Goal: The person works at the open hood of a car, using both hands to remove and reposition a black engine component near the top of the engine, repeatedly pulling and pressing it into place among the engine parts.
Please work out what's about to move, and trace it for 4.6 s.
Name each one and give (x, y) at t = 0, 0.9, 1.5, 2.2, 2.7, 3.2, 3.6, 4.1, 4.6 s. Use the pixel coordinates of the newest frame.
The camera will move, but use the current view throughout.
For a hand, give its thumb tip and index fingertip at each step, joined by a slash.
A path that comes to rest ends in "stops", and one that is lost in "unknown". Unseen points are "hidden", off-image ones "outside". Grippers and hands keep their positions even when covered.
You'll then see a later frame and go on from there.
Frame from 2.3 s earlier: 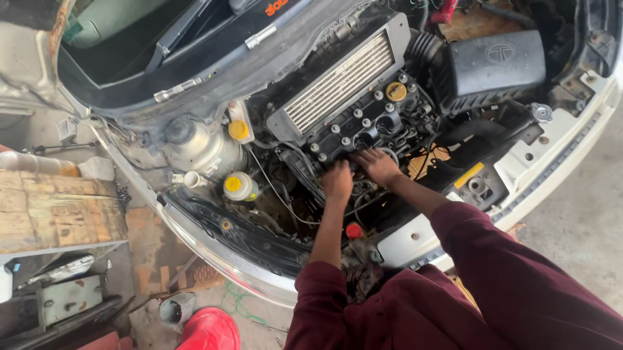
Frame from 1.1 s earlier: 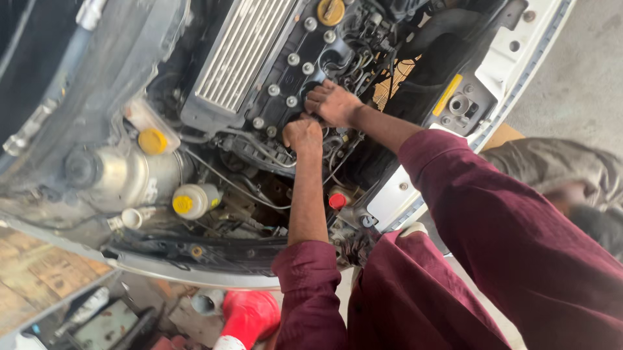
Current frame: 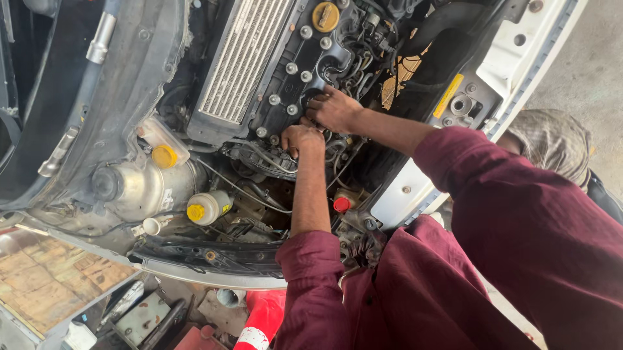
left hand: (316, 140)/(298, 129) (319, 122)/(305, 113) (331, 133)/(313, 116) (330, 135)/(312, 121) (325, 138)/(309, 131) stops
right hand: (318, 122)/(313, 115) (321, 112)/(315, 106) (328, 128)/(320, 115) (333, 136)/(318, 118) (328, 137)/(314, 121) stops

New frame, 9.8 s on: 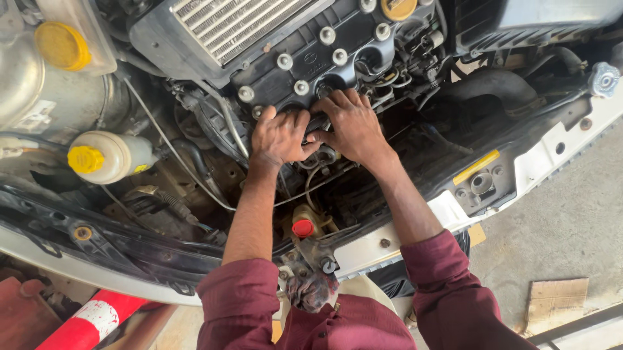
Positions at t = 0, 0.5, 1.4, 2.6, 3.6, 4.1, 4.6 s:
black ribbed engine hose: (317, 122) (321, 119) (320, 119) (317, 123) (312, 123) (322, 106) (326, 102)
left hand: (314, 139)/(300, 117) (317, 136)/(302, 116) (319, 135)/(299, 122) (316, 140)/(296, 126) (316, 133)/(299, 116) (328, 123)/(308, 98) (329, 137)/(317, 84)
right hand: (313, 141)/(316, 109) (313, 141)/(320, 107) (311, 140)/(323, 109) (309, 143)/(322, 112) (314, 139)/(324, 116) (319, 123)/(325, 95) (336, 131)/(330, 98)

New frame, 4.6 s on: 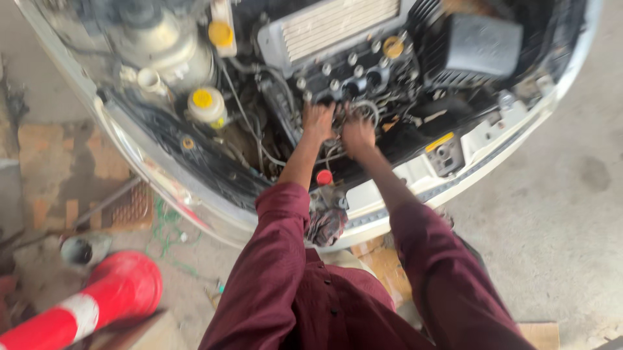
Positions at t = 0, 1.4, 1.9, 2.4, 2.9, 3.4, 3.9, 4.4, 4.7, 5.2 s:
black ribbed engine hose: (340, 114) (339, 115) (339, 112) (335, 110) (335, 108) (341, 111) (343, 109) (338, 105) (334, 101) (334, 95)
left hand: (339, 138)/(334, 102) (334, 112)/(333, 113) (335, 112)/(331, 108) (337, 112)/(329, 107) (338, 119)/(329, 109) (335, 112)/(335, 110) (336, 107)/(333, 103) (335, 105)/(334, 105) stops
right hand: (345, 133)/(343, 110) (342, 117)/(341, 112) (340, 111)/(337, 103) (337, 120)/(337, 107) (336, 121)/(333, 106) (343, 113)/(340, 102) (341, 114)/(337, 100) (338, 104)/(337, 100) (344, 111)/(336, 97) (333, 100)/(331, 93)

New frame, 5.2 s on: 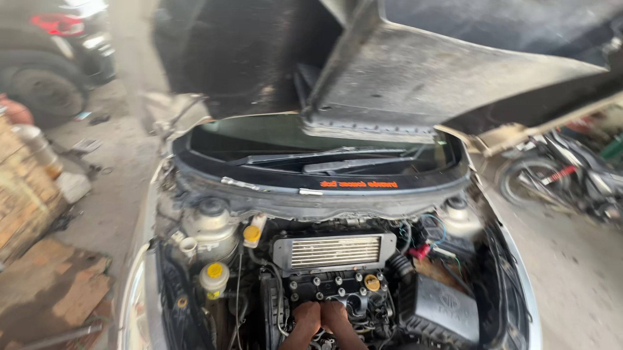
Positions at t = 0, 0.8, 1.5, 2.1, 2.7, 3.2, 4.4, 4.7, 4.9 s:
black ribbed engine hose: (320, 313) (321, 321) (322, 326) (322, 322) (320, 321) (320, 322) (318, 323) stops
left hand: (318, 320)/(315, 319) (320, 312)/(318, 310) (318, 340)/(319, 305) (318, 323)/(316, 311) (323, 324)/(316, 311) (316, 324)/(313, 313) stops
right hand: (319, 318)/(319, 311) (318, 319)/(318, 306) (313, 342)/(322, 305) (317, 331)/(320, 304) (320, 323)/(324, 313) (317, 321)/(324, 305) (308, 341)/(317, 305) stops

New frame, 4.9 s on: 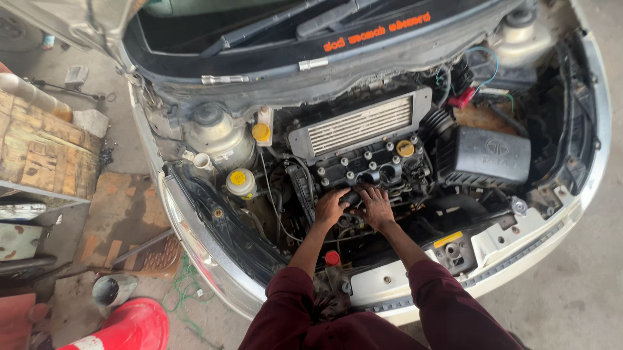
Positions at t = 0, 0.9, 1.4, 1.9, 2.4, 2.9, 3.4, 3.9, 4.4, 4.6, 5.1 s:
left hand: (350, 201)/(349, 186) (349, 215)/(346, 200) (349, 208)/(348, 200) (352, 202)/(348, 190) (350, 203)/(347, 187) (352, 202)/(349, 189) (355, 202)/(349, 191) (353, 199)/(349, 194) (354, 201)/(348, 189) stops
right hand: (348, 209)/(354, 182) (354, 211)/(353, 197) (355, 203)/(357, 197) (355, 202)/(359, 189) stops

